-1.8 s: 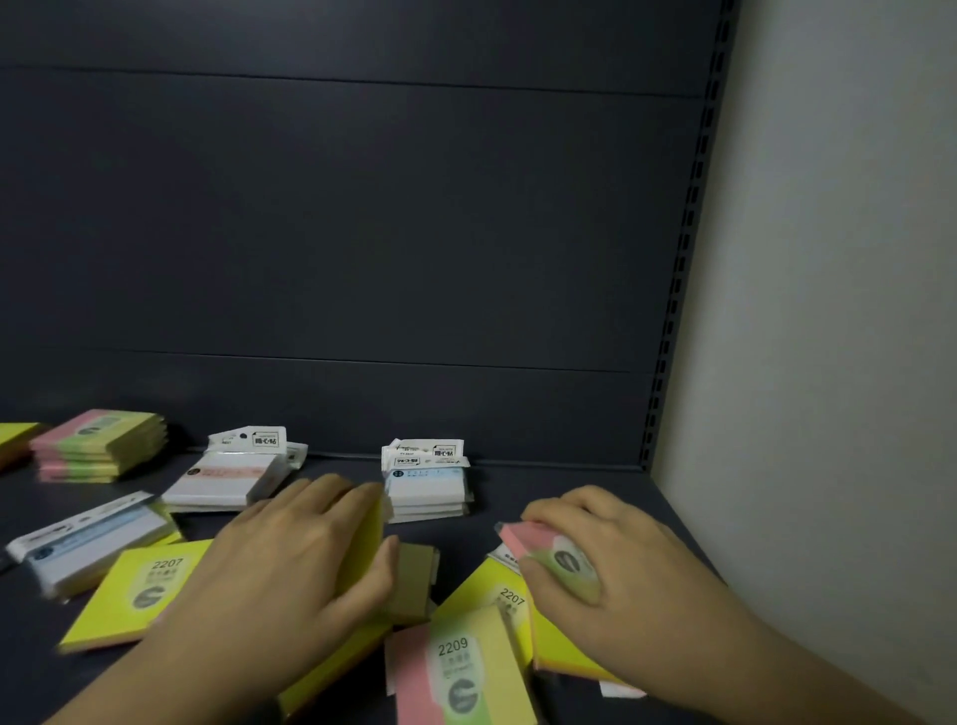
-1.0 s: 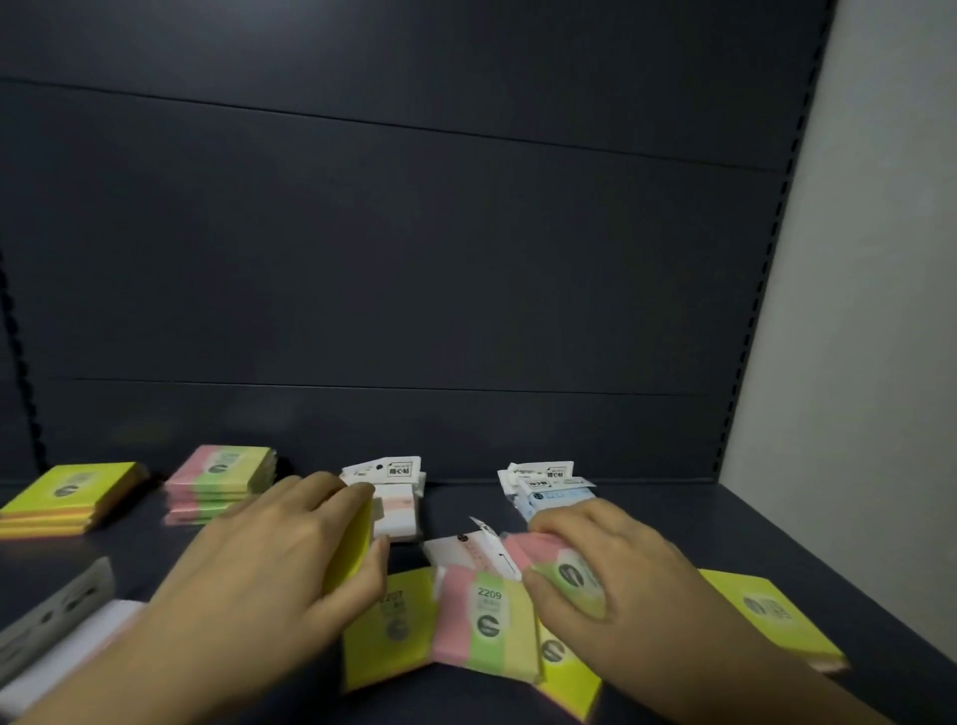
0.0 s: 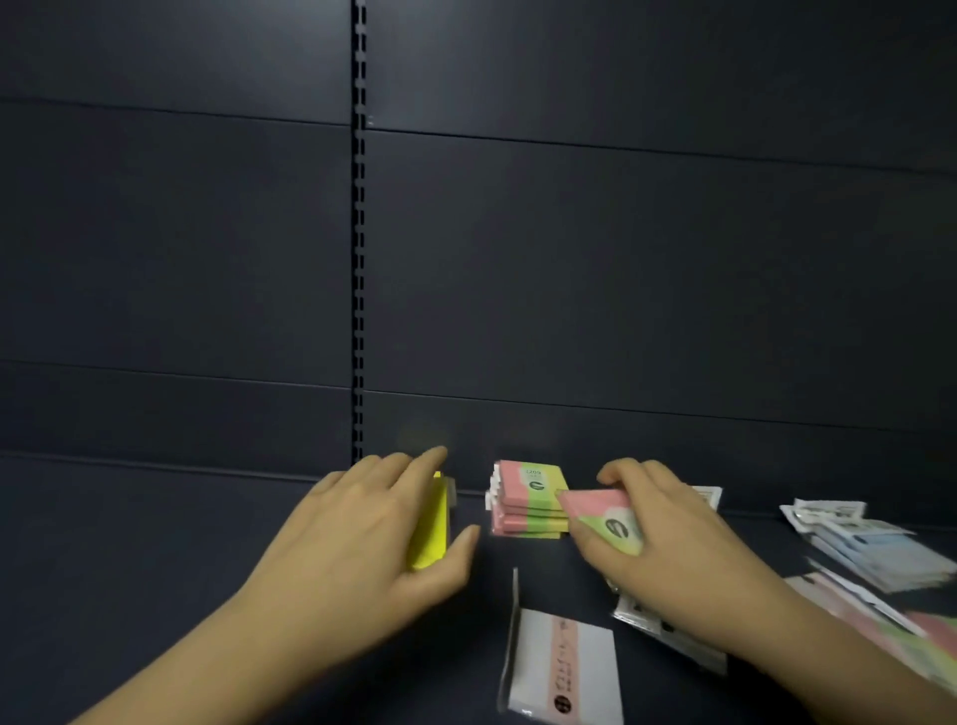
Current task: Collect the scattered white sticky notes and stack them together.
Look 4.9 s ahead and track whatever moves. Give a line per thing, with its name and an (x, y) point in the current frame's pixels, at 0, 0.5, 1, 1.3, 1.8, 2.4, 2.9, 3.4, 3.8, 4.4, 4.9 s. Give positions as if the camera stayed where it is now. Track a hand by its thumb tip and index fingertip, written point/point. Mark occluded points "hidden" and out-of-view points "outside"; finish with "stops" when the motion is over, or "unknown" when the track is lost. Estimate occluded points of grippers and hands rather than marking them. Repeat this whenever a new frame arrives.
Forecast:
yellow sticky note pack: (423, 523) (449, 521) (463, 528) (462, 543) (454, 516) (439, 488) (436, 480) (405, 483) stops
pink and green sticky note pack: (606, 519) (587, 485) (537, 466) (516, 470) (517, 464) (539, 474) stops
yellow sticky note pack: (808, 666) (808, 666) (808, 666) (808, 666) (808, 666) (808, 666) (808, 666) (812, 669) (798, 640) outside outside
pink and green sticky note pack: (935, 632) (935, 632) (935, 632) (935, 632) (935, 632) (935, 632) (935, 632) (935, 632) (935, 632) (935, 632) outside
left hand: (481, 531)/(456, 455) (520, 543)/(489, 476) (526, 534)/(501, 493) (514, 553)/(494, 500) (506, 524)/(483, 491) (481, 504)/(462, 467) (474, 486)/(456, 463) (622, 541)/(595, 544) (728, 555)/(685, 554) outside outside
right hand: (570, 519)/(583, 480) (556, 489)/(574, 472) (517, 464)/(546, 449) (499, 469)/(526, 453) (489, 456)/(527, 447) (591, 461)/(610, 475) (669, 460)/(671, 476) outside/(756, 607) outside/(759, 594) outside outside

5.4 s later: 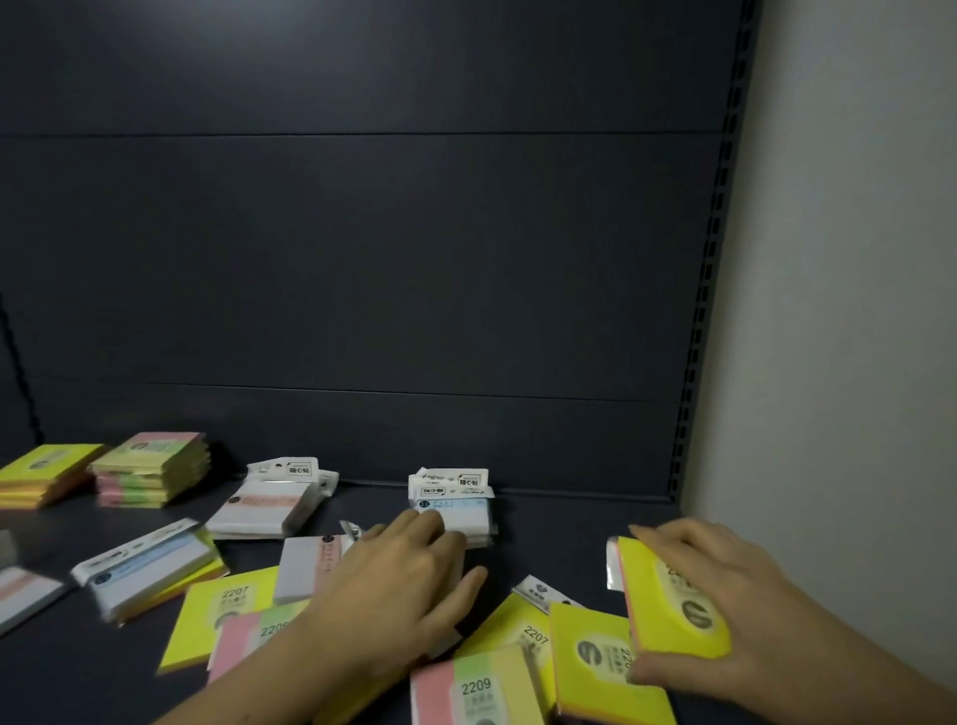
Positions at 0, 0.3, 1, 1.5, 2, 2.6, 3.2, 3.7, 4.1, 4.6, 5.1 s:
yellow sticky note pack: (673, 601) (607, 592) (172, 541) (58, 536) (73, 536) (118, 543) (105, 494) outside outside (17, 456) (47, 459)
pink and green sticky note pack: (434, 576) (390, 548) (50, 512) (103, 452) (159, 429) (173, 436) (146, 441) stops
left hand: (487, 568)/(456, 565) (425, 546)/(408, 520) outside/(88, 481) (83, 451)/(103, 450) (156, 421)/(174, 419) (184, 419)/(181, 429) (120, 397)/(124, 396) outside outside outside outside
right hand: (650, 686)/(606, 510) (578, 675)/(553, 505) (74, 611)/(219, 467) outside/(116, 473) outside/(157, 469) (0, 597)/(185, 480) (3, 548)/(126, 439) outside outside outside/(29, 423) outside/(58, 425)

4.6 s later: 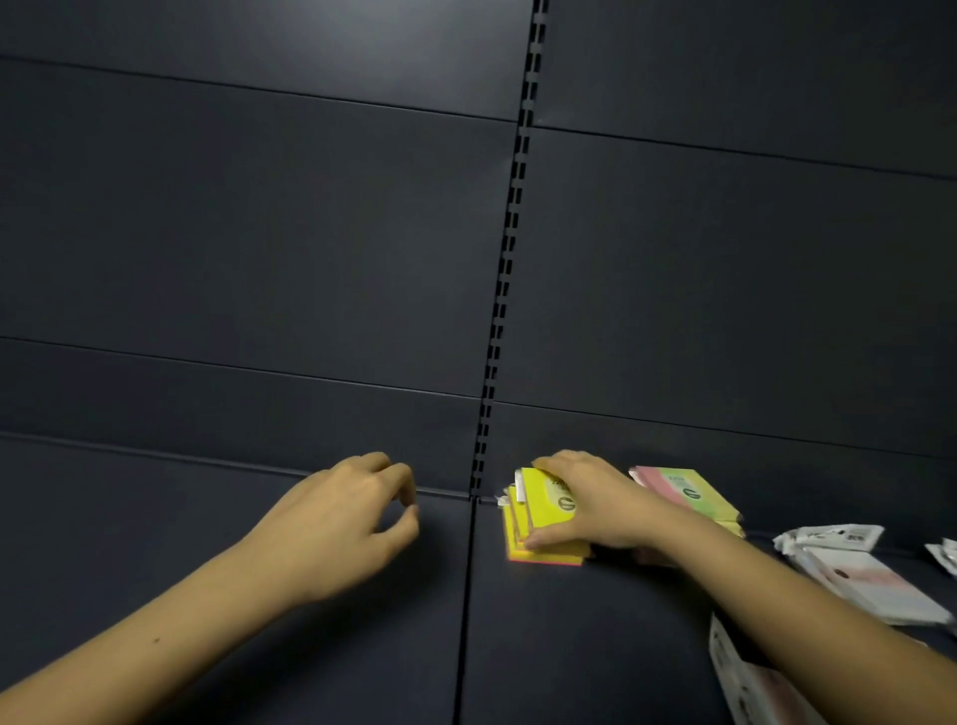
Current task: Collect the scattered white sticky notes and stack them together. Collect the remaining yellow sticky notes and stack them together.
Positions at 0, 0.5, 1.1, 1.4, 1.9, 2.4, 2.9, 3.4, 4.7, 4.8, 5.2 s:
pink and green sticky note pack: outside outside outside outside outside outside outside outside (889, 606) (864, 608) (651, 588)
yellow sticky note pack: hidden hidden hidden hidden outside outside outside outside outside outside (824, 580)
left hand: (427, 500)/(421, 494) (446, 512)/(439, 515) (721, 597)/(668, 577) outside/(956, 646) outside outside outside outside outside/(882, 567) outside/(854, 562) (752, 613)/(658, 558)
right hand: (520, 541)/(527, 458) (529, 531)/(532, 460) (787, 602)/(745, 546) outside/(930, 546) outside outside outside outside outside outside (872, 654)/(735, 509)

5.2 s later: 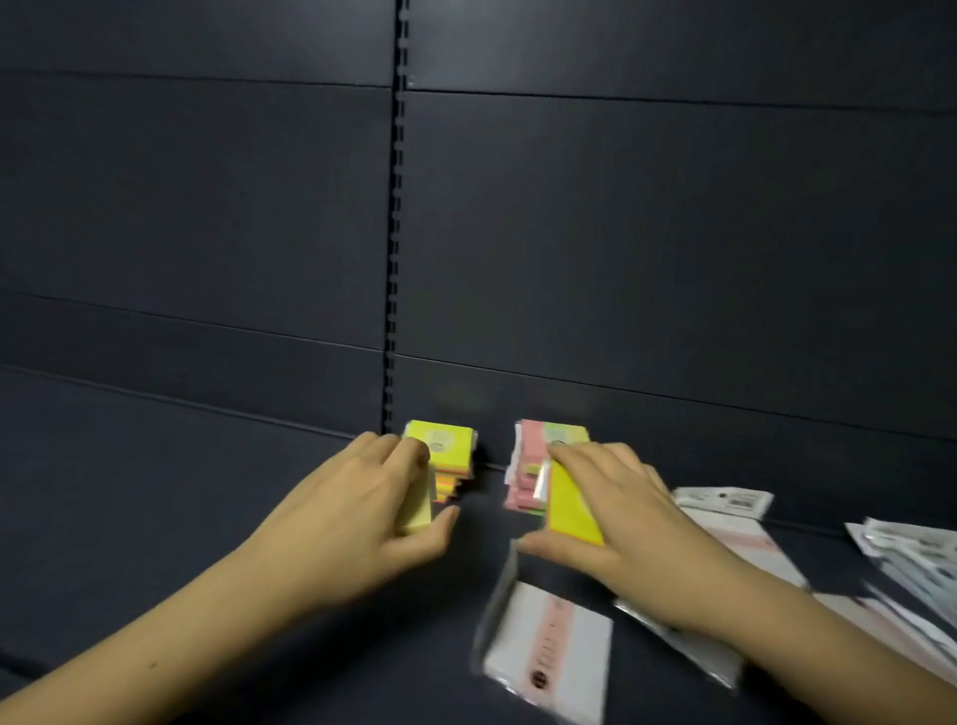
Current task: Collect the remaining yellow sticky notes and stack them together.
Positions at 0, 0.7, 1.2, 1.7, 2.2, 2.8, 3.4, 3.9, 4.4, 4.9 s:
pink and green sticky note pack: (414, 498) (282, 456) (373, 441) (544, 428) (567, 444) stops
yellow sticky note pack: (573, 502) (421, 441) (435, 436) stops
white sticky note pack with pink stripe: (549, 650) (549, 650) (549, 650) (549, 650) (549, 650) (549, 650) (509, 620) (565, 587) (721, 595) (914, 605)
left hand: (461, 514)/(433, 475) (307, 465)/(320, 422) (406, 457)/(403, 417) (588, 437)/(554, 405) (620, 457)/(586, 430) (647, 455)/(598, 441) (643, 649)/(558, 624) (716, 634)/(605, 602) unknown
right hand: (532, 548)/(530, 442) (377, 466)/(405, 407) (453, 461)/(467, 401) (695, 573)/(687, 528) (885, 681)/(791, 586) (860, 615)/(828, 567) outside/(950, 591) outside outside outside

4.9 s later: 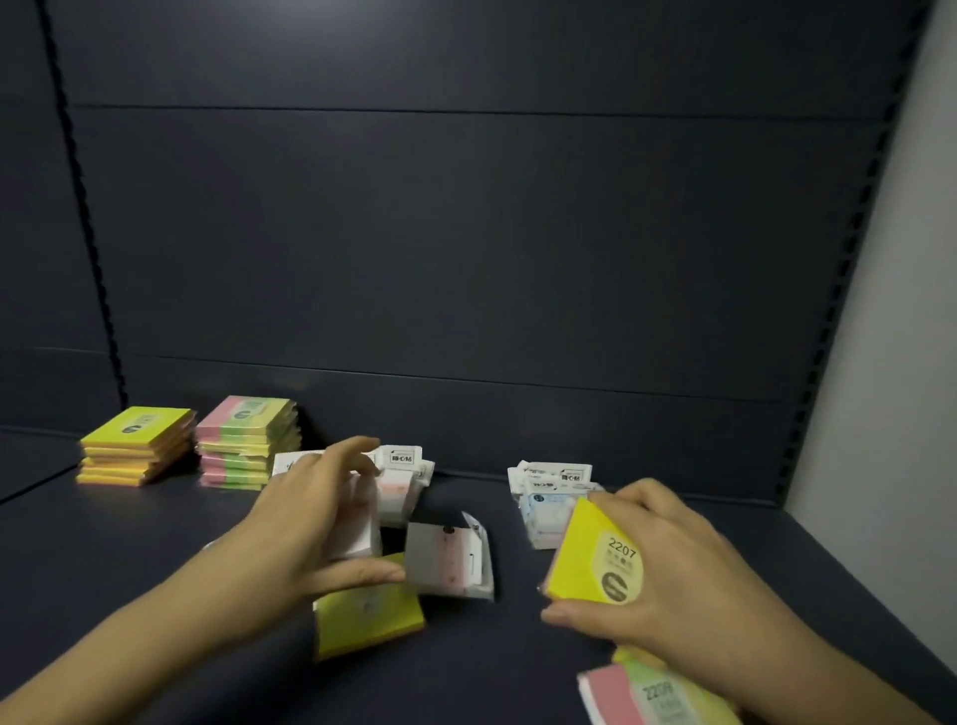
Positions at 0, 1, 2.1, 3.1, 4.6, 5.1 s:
white sticky note pack with pink stripe: (344, 511) (394, 476) (378, 484) stops
yellow sticky note pack: (598, 558) (735, 556) (311, 506) (114, 416) (135, 419) (135, 419)
white sticky note pack with blue stripe: (246, 547) (246, 547) (246, 547) hidden (313, 538) (329, 511)
left hand: (403, 604)/(403, 451) (447, 513)/(432, 483) (76, 510)/(135, 452) outside (338, 553)/(326, 500) (341, 526)/(319, 503)
right hand: (534, 619)/(560, 497) (710, 631)/(667, 489) (226, 567)/(318, 448) (62, 441)/(119, 394) (415, 478)/(429, 522) (621, 546)/(625, 568)

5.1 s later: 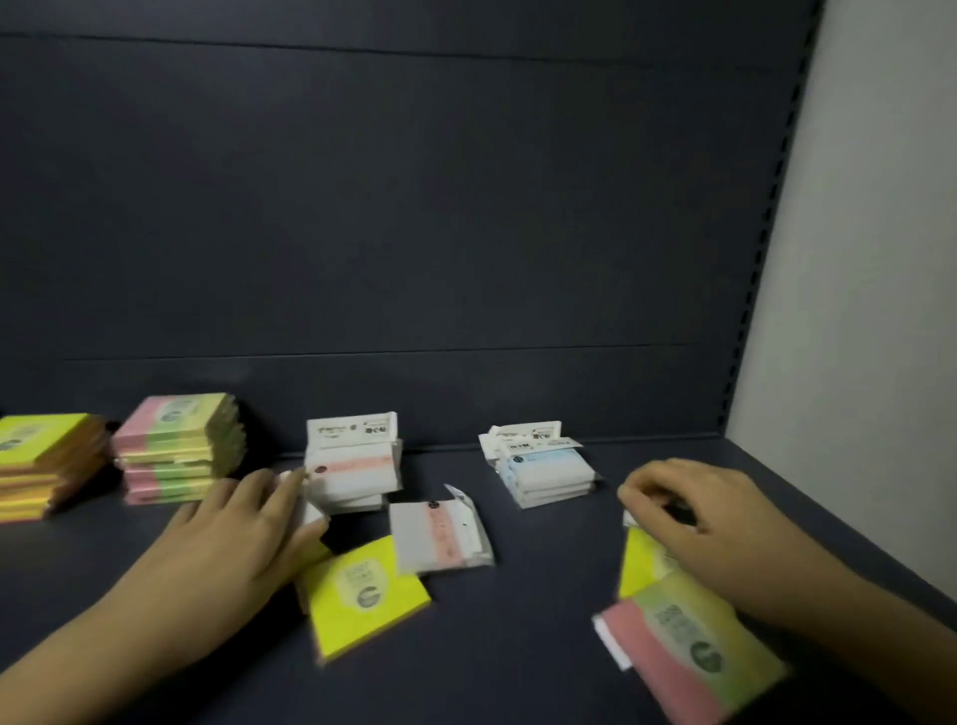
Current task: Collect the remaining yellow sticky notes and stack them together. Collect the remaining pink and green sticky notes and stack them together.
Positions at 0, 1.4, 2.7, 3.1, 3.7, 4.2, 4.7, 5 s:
white sticky note pack with blue stripe: (299, 508) (545, 476) (532, 443) (532, 443) (532, 443) (532, 443) (532, 443) hidden
pink and green sticky note pack: (689, 649) (765, 482) (716, 492) (500, 491) (192, 404) (131, 412) (154, 409) (154, 409)
left hand: (321, 521)/(285, 501) (597, 497)/(560, 436) (546, 471)/(521, 426) (242, 515)/(269, 464) outside/(45, 528) outside (59, 562)/(100, 522) (249, 587)/(292, 521)
right hand: (625, 489)/(626, 510) (802, 549)/(682, 419) (729, 544)/(645, 440) (445, 551)/(469, 442) (88, 440)/(200, 380) (42, 433)/(155, 404) (137, 364)/(215, 363) (293, 379)/(337, 391)

